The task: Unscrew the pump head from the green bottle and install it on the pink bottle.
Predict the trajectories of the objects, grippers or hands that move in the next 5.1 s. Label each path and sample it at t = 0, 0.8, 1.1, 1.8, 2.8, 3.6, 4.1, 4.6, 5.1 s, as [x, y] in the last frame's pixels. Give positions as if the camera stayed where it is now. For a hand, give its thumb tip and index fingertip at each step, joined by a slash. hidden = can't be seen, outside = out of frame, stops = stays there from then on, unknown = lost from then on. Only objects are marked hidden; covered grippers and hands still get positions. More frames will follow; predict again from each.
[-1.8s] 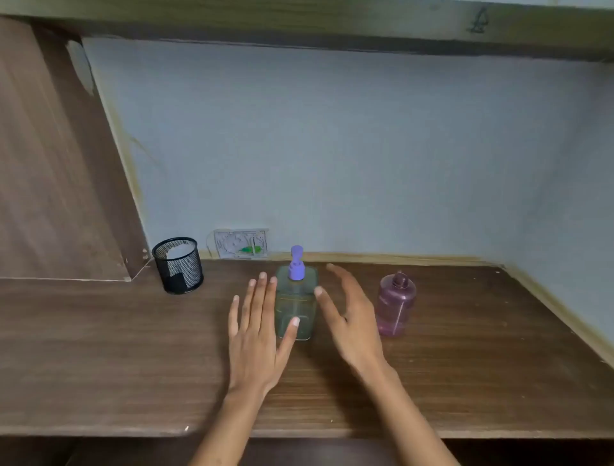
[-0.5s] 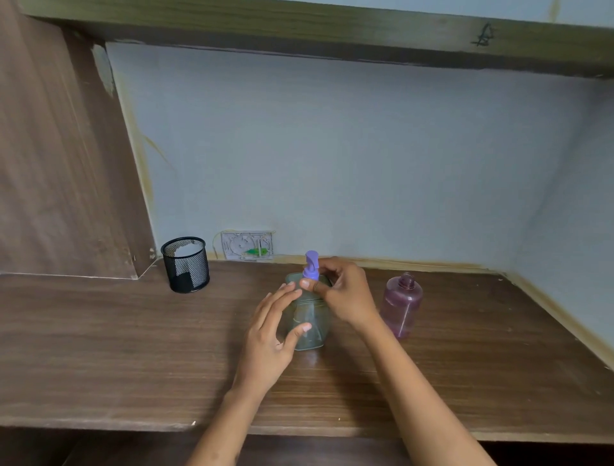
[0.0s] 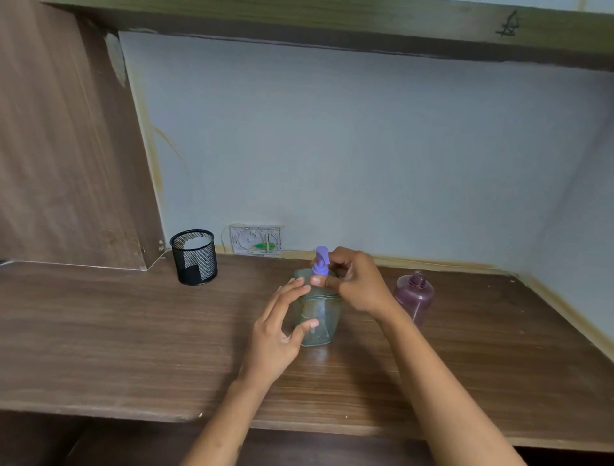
left hand: [317, 320]/[308, 286] [315, 311]/[300, 274] stops
right hand: [309, 280]/[312, 272] [302, 271]/[320, 253] [318, 274]/[334, 237] [316, 273]/[332, 240] [304, 268]/[330, 241] [301, 266]/[339, 227] [304, 266]/[337, 229] [307, 268]/[333, 232] [305, 264]/[339, 224]

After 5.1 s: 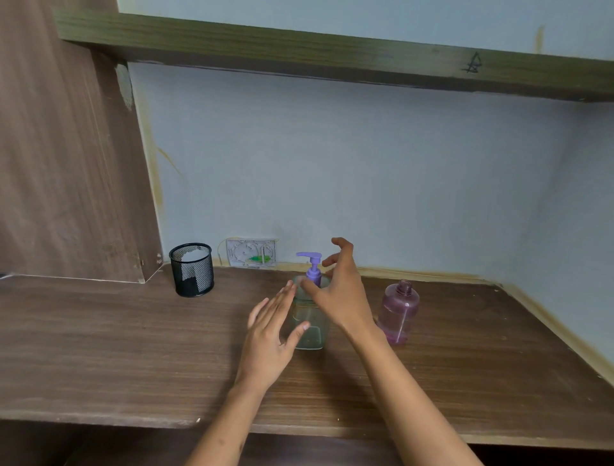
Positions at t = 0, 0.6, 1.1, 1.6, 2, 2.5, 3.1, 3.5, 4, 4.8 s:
purple pump head: [314, 270] [314, 271] [314, 270] [314, 270] [313, 272] [316, 263] [353, 197] [428, 193] [453, 214] [416, 261]
green square bottle: [309, 315] [310, 315] [309, 314] [308, 316] [310, 316] [308, 316] [313, 315] [322, 309] stops
left hand: [308, 321]/[292, 282] [308, 321]/[293, 282] [308, 321]/[293, 281] [308, 321]/[293, 282] [308, 322]/[293, 284] [308, 322]/[293, 283] [310, 322]/[293, 282] [345, 334]/[338, 293] [401, 335]/[387, 291] [394, 326]/[391, 290]
right hand: [298, 273]/[330, 236] [297, 275]/[328, 242] [297, 277]/[326, 242] [302, 278]/[329, 240] [304, 282]/[336, 229] [318, 276]/[335, 226] [355, 217]/[380, 159] [428, 211]/[463, 155] [452, 233]/[487, 180] [415, 272]/[436, 228]

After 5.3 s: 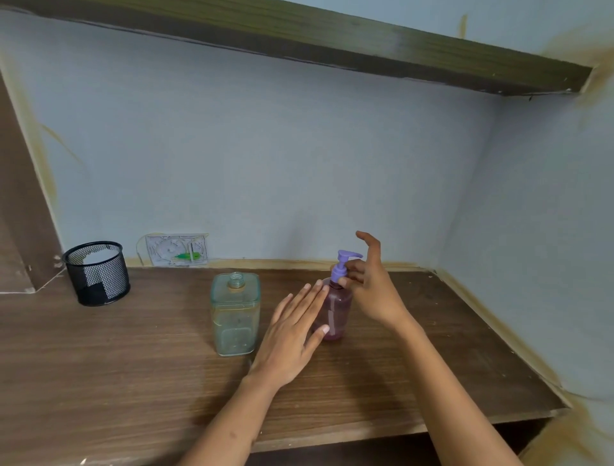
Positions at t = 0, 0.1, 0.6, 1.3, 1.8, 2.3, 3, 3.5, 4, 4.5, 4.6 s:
right hand: [341, 278]/[355, 232] [341, 279]/[354, 234] [330, 277]/[354, 238] [337, 278]/[354, 239] [330, 279]/[354, 243] [322, 283]/[349, 248] [327, 282]/[347, 249] [322, 284]/[346, 251] [328, 285]/[346, 251] [337, 284]/[347, 251] [333, 283]/[347, 253]

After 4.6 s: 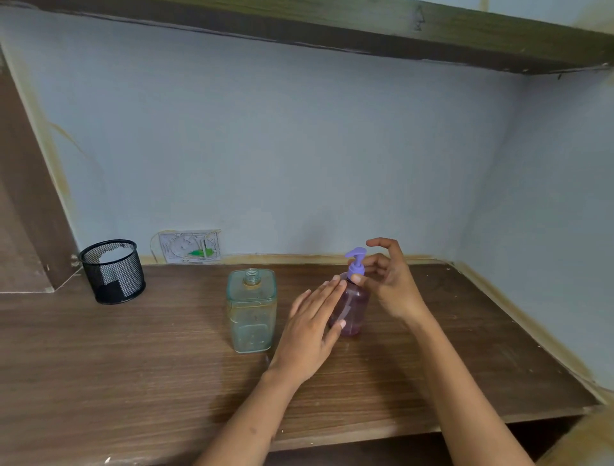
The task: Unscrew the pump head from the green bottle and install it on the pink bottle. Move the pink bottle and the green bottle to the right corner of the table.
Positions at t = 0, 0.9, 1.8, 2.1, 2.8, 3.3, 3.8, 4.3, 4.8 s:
purple pump head: [357, 265] [356, 265] [365, 266] [397, 271] [411, 275] stops
pink round bottle: [351, 307] [352, 307] [358, 309] [391, 313] [399, 318] stops
left hand: [342, 318]/[340, 280] [353, 319]/[342, 281] [354, 318]/[348, 278] [352, 315]/[351, 288] [333, 314]/[335, 295] [334, 322]/[336, 310] stops
right hand: [351, 278]/[365, 246] [352, 279]/[362, 250] [359, 279]/[382, 262] [387, 283]/[408, 259] [409, 279]/[414, 260] [417, 273]/[413, 269] [419, 264]/[412, 270] stops

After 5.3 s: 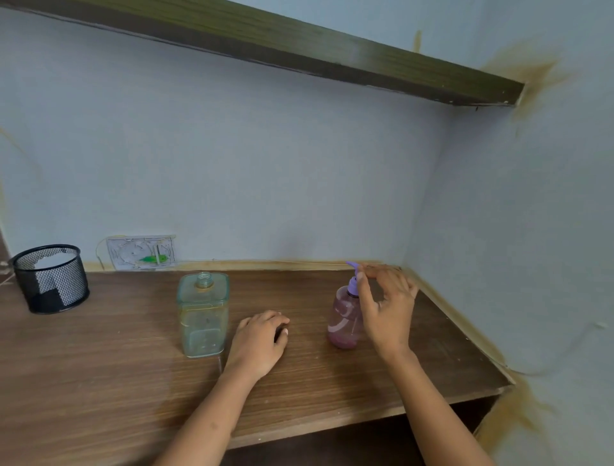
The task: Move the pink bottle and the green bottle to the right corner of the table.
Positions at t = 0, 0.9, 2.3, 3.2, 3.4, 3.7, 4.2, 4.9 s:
purple pump head: [355, 281] [359, 280] [407, 235] stops
green square bottle: [203, 315] [203, 315] [203, 315] [203, 315] [203, 315] [203, 315] [239, 303] [413, 300]
pink round bottle: [345, 318] [345, 318] [398, 266] stops
left hand: [287, 324]/[291, 313] [289, 323]/[295, 310] [394, 239]/[396, 251] [373, 254]/[378, 247] [343, 270]/[349, 254] [230, 310]/[214, 275] [220, 309]/[213, 288] [419, 292]/[405, 283]
right hand: [363, 273]/[356, 276] [367, 295]/[376, 276] [408, 272]/[405, 256] [382, 271]/[390, 251] [344, 280]/[347, 254] [277, 313]/[274, 281] [252, 322]/[263, 286] [426, 304]/[435, 281]

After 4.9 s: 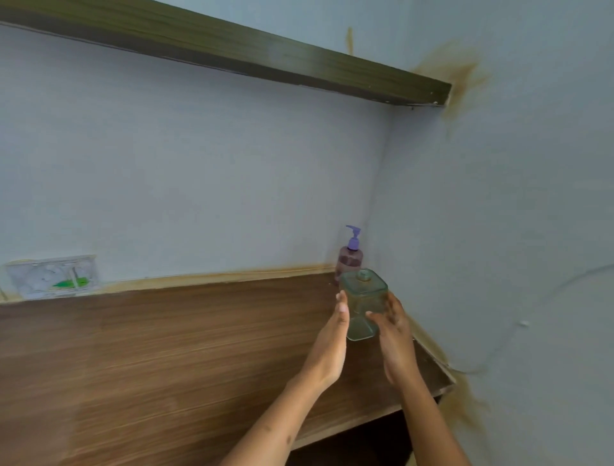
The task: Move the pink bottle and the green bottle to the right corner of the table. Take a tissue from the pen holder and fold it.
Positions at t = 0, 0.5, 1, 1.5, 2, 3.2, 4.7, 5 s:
green square bottle: [363, 304] [394, 310] [399, 307] stops
white tissue: outside outside outside outside outside outside [167, 357] [164, 353]
left hand: [353, 306]/[347, 291] [393, 313]/[380, 292] [331, 313]/[326, 290] [88, 349]/[91, 318] outside outside [153, 341]/[161, 333] [136, 328]/[161, 336]
right hand: [367, 312]/[377, 287] [396, 320]/[410, 295] [351, 315]/[371, 282] [173, 330]/[166, 301] [7, 312]/[1, 294] outside [197, 342]/[188, 336] [199, 340]/[188, 342]

